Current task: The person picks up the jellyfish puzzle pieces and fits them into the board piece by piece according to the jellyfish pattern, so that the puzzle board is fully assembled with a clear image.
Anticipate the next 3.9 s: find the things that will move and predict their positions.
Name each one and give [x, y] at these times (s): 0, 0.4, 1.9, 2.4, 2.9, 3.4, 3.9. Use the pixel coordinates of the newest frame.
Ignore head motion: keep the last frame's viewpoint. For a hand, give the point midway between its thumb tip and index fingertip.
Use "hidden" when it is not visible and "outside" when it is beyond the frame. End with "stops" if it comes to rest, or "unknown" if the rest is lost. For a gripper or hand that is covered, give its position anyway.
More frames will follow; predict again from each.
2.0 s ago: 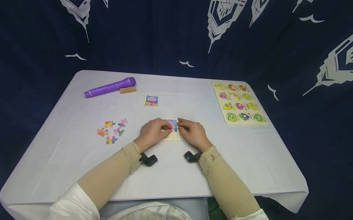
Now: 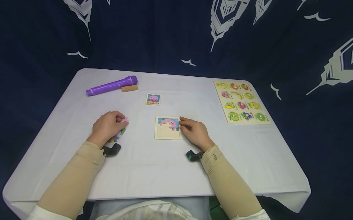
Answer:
pink jellyfish face puzzle piece: [125, 120] [125, 120] [134, 122] [144, 125] [160, 125] [168, 125] [169, 126]
left hand: [129, 120] [128, 121] [135, 117] [145, 122] [162, 122] [169, 122] [170, 124]

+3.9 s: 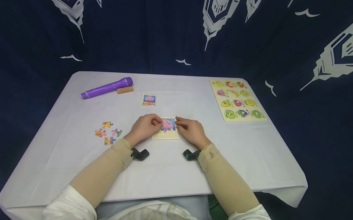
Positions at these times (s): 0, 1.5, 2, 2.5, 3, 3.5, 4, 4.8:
left hand: [166, 124] [168, 130] [106, 111] [108, 122] [119, 129] [122, 131] [122, 128] [120, 129]

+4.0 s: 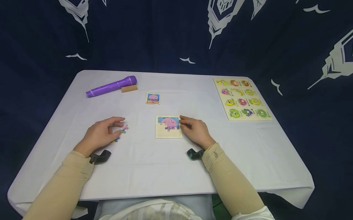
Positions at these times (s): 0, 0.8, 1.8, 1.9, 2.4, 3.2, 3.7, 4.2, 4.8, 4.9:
pink and green puzzle piece: [124, 128] [125, 128] [126, 127] [127, 127] [141, 128] [161, 125] stops
left hand: [126, 126] [125, 127] [125, 125] [126, 124] [141, 125] [162, 123] stops

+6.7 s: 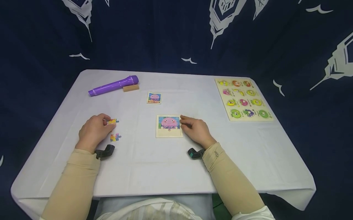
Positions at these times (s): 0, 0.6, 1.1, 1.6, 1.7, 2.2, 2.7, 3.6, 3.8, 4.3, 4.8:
yellow puzzle piece with blue tab: [113, 122] [114, 122] [115, 122] [115, 122] [115, 122] [129, 121] [145, 126] [163, 132] stops
left hand: [115, 123] [118, 124] [110, 117] [118, 124] [119, 123] [132, 117] [148, 124] [165, 130] [165, 130] [166, 130] [167, 131]

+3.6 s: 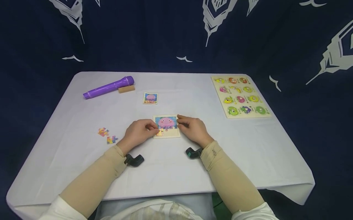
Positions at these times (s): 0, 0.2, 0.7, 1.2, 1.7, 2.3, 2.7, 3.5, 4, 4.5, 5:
left hand: [162, 130] [162, 131] [164, 130] [165, 132] [164, 131] [163, 132] [163, 132] [122, 119] [102, 128] [105, 131] [105, 131]

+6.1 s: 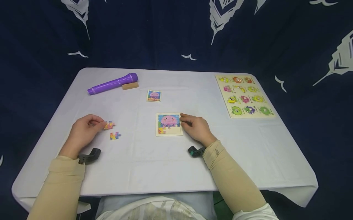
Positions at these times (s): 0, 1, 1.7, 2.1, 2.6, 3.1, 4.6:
orange and pink puzzle piece: [109, 125] [155, 123] [170, 129] stops
left hand: [107, 123] [154, 122] [170, 127] [170, 128] [170, 127] [169, 127] [115, 134]

